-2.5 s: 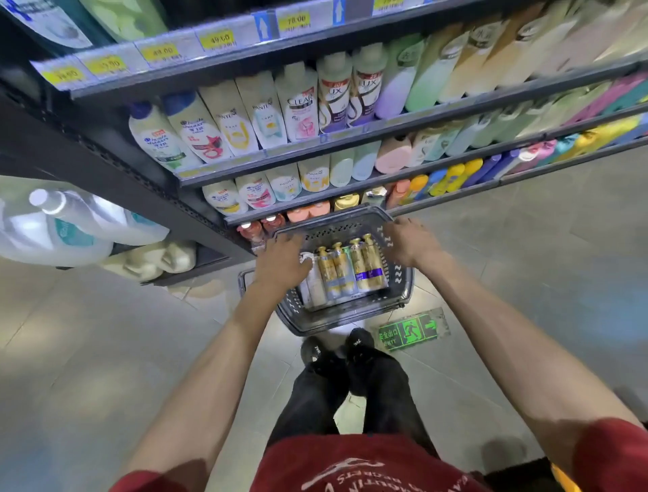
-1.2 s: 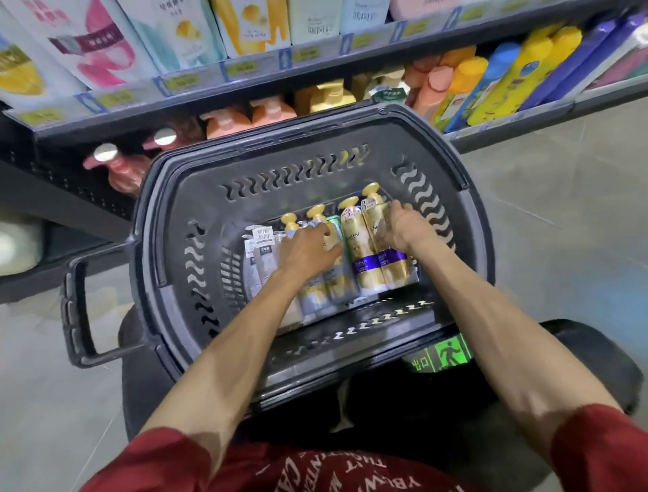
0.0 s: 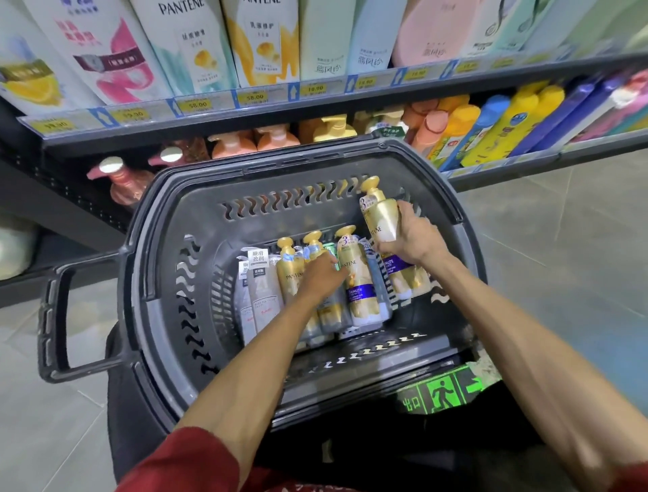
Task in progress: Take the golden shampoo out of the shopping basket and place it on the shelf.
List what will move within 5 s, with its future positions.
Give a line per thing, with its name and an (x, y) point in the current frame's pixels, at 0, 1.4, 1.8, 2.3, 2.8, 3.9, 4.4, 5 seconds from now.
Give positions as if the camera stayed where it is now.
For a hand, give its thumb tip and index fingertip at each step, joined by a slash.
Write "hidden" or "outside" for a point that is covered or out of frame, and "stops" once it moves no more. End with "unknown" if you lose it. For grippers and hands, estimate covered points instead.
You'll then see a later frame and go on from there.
gold Pantene pump bottle with purple band: (392, 241) (437, 214) (436, 213) (429, 210) (406, 143) hidden hidden hidden
gold Pantene pump bottle with purple band: (357, 278) (365, 278) (365, 276) (346, 260) (289, 199) hidden hidden hidden
left hand: (348, 267)/(338, 265) (382, 267)/(359, 261) (383, 270)/(362, 253) (361, 259)/(343, 242) (320, 192)/(277, 172) unknown
right hand: (375, 247)/(398, 211) (417, 216)/(436, 167) (417, 215)/(433, 167) (412, 215)/(430, 164) (379, 153)/(410, 106) unknown

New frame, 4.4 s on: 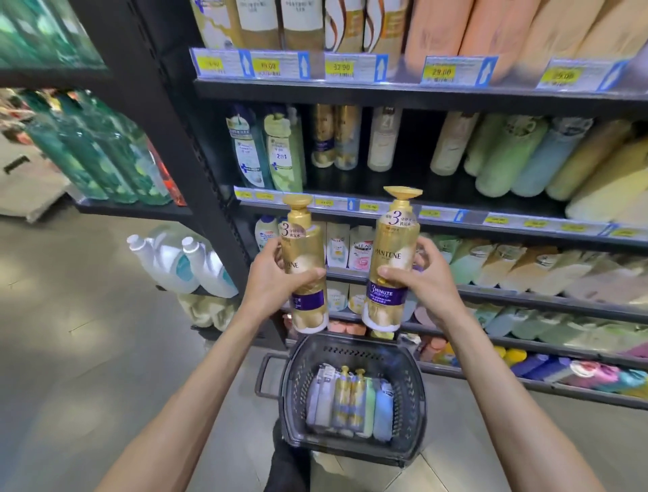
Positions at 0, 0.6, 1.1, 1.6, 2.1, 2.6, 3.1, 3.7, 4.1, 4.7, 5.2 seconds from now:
gold Pantene pump bottle with purple band: (392, 264) (316, 178) (331, 151) (330, 142) (308, 140) (299, 141) (301, 138) (300, 136) (307, 139) (304, 137) (264, 107)
gold Pantene pump bottle with purple band: (305, 268) (264, 205) (265, 195) (259, 189) (262, 188) (257, 193) (256, 187) (256, 185) (254, 186) (257, 186) (275, 179)
left hand: (323, 273)/(300, 247) (277, 210)/(266, 185) (278, 201)/(265, 175) (272, 193)/(260, 168) (275, 193)/(263, 168) (270, 198)/(258, 176) (270, 192)/(257, 172) (269, 190)/(257, 169) (267, 190)/(256, 168) (270, 190)/(258, 167) (287, 184)/(273, 162)
right hand: (379, 273)/(400, 240) (340, 198)/(363, 187) (350, 163)/(372, 168) (342, 154)/(370, 164) (319, 166)/(350, 154) (311, 165)/(340, 159) (308, 184)/(338, 172) (315, 175)/(332, 183) (322, 176)/(337, 175) (322, 175)/(338, 173) (284, 214)/(301, 194)

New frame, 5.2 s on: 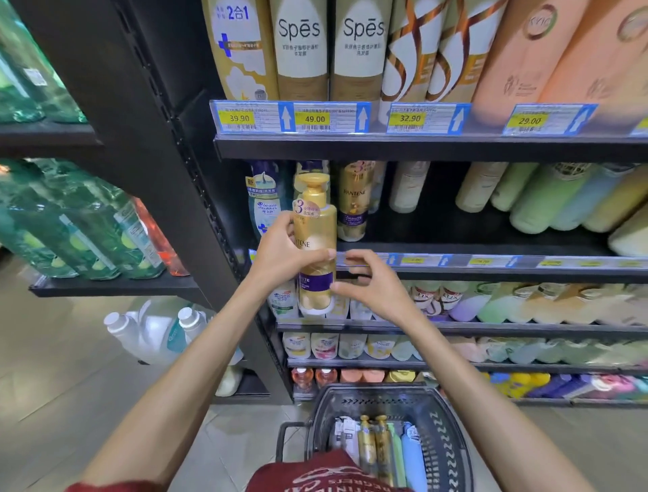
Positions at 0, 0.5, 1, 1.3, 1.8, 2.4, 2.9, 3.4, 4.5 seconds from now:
gold Pantene pump bottle with purple band: (315, 246) (334, 241) (342, 244) (350, 245) (398, 216) (389, 206) (376, 206) (359, 205) (355, 206)
left hand: (334, 253)/(308, 224) (356, 248)/(324, 215) (357, 247)/(331, 219) (347, 246)/(338, 222) (312, 274)/(306, 249) (304, 275)/(305, 258) (305, 275)/(306, 257) stops
right hand: (330, 287)/(343, 258) (318, 285)/(345, 253) (324, 283)/(351, 257) (336, 286)/(357, 259) (369, 245)/(387, 230) (360, 230)/(383, 212) (354, 237)/(376, 216) (347, 245)/(369, 219) (349, 242)/(366, 214)

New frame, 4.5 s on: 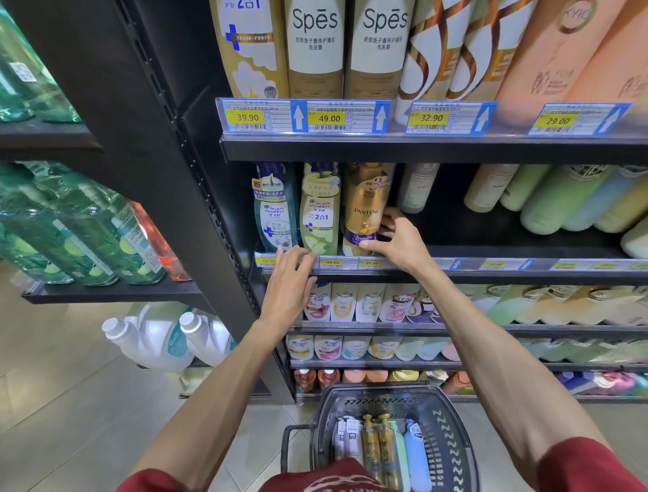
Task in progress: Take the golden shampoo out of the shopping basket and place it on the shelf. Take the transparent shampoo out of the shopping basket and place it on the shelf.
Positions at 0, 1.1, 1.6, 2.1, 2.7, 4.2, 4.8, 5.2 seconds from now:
left hand: (309, 277)/(310, 256) (307, 277)/(311, 256) (314, 275)/(314, 257) (357, 287)/(350, 260) (420, 362)/(411, 321) (372, 442)/(363, 426) (370, 442)/(365, 430) (367, 441)/(359, 435)
right hand: (359, 245)/(375, 215) (359, 243)/(375, 220) (371, 250)/(383, 231) (427, 275)/(429, 247) (492, 367)/(491, 332) (406, 451)/(411, 434) (384, 448)/(395, 436) (382, 453)/(393, 442)

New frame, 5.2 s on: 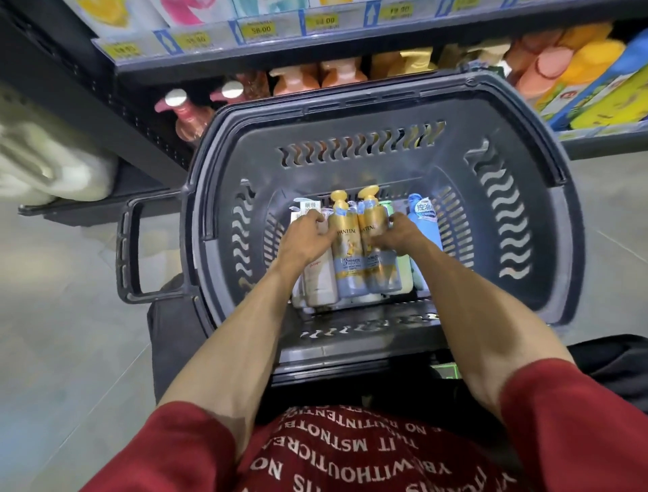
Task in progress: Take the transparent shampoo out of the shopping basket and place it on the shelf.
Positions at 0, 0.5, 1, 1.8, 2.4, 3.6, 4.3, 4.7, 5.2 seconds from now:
transparent Pantene bottle with gold pump: (378, 241) (378, 242) (400, 233) (433, 228) (434, 231) hidden hidden hidden hidden
left hand: (334, 223)/(322, 219) (333, 226)/(324, 220) (352, 225)/(338, 228) (370, 236)/(343, 216) (369, 242)/(346, 231) unknown
right hand: (365, 242)/(386, 226) (359, 240)/(386, 233) (385, 236)/(405, 221) (419, 231)/(431, 219) (421, 232)/(428, 223) unknown

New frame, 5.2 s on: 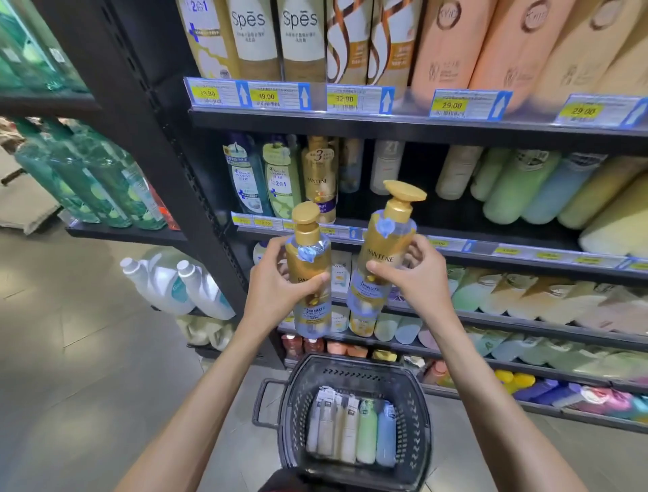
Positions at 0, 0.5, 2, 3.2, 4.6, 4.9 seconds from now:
transparent Pantene bottle with gold pump: (382, 254) (395, 196) (360, 184) (358, 174) (342, 152) (342, 152)
transparent Pantene bottle with gold pump: (309, 274) (291, 236) (288, 220) (277, 221) (338, 226) (355, 227)
left hand: (328, 276)/(303, 242) (309, 237)/(288, 208) (303, 224)/(284, 195) (293, 225)/(272, 195) (350, 219)/(337, 195) (329, 209)/(328, 207)
right hand: (369, 265)/(391, 239) (390, 200)/(416, 200) (352, 214)/(379, 202) (358, 198)/(374, 181) (322, 258)/(342, 241) (337, 252)/(353, 242)

